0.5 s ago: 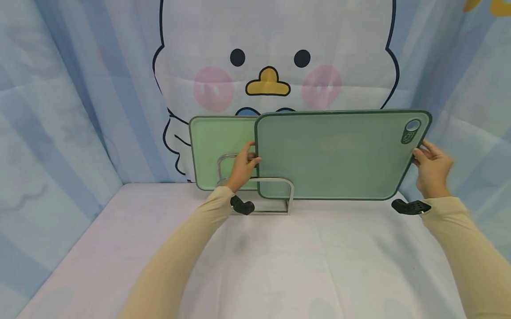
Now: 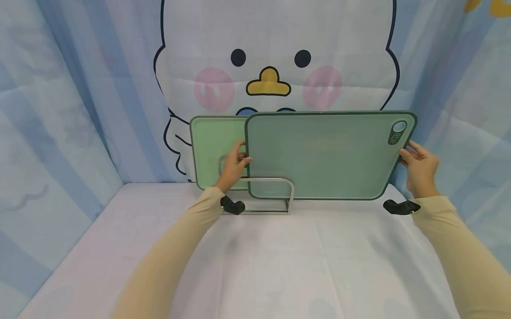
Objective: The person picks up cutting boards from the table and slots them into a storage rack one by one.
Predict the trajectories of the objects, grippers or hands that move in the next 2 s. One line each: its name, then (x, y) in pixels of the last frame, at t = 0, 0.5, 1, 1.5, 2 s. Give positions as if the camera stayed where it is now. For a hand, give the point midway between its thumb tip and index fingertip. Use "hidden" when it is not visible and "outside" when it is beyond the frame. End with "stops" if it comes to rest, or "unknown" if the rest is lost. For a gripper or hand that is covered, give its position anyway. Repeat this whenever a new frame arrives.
dark green cutting board: (324, 156) (309, 155) (295, 156) (283, 155) (270, 155)
left hand: (252, 149) (237, 150) (225, 149) (213, 147) (201, 147)
right hand: (402, 144) (385, 142) (370, 144) (357, 146) (343, 145)

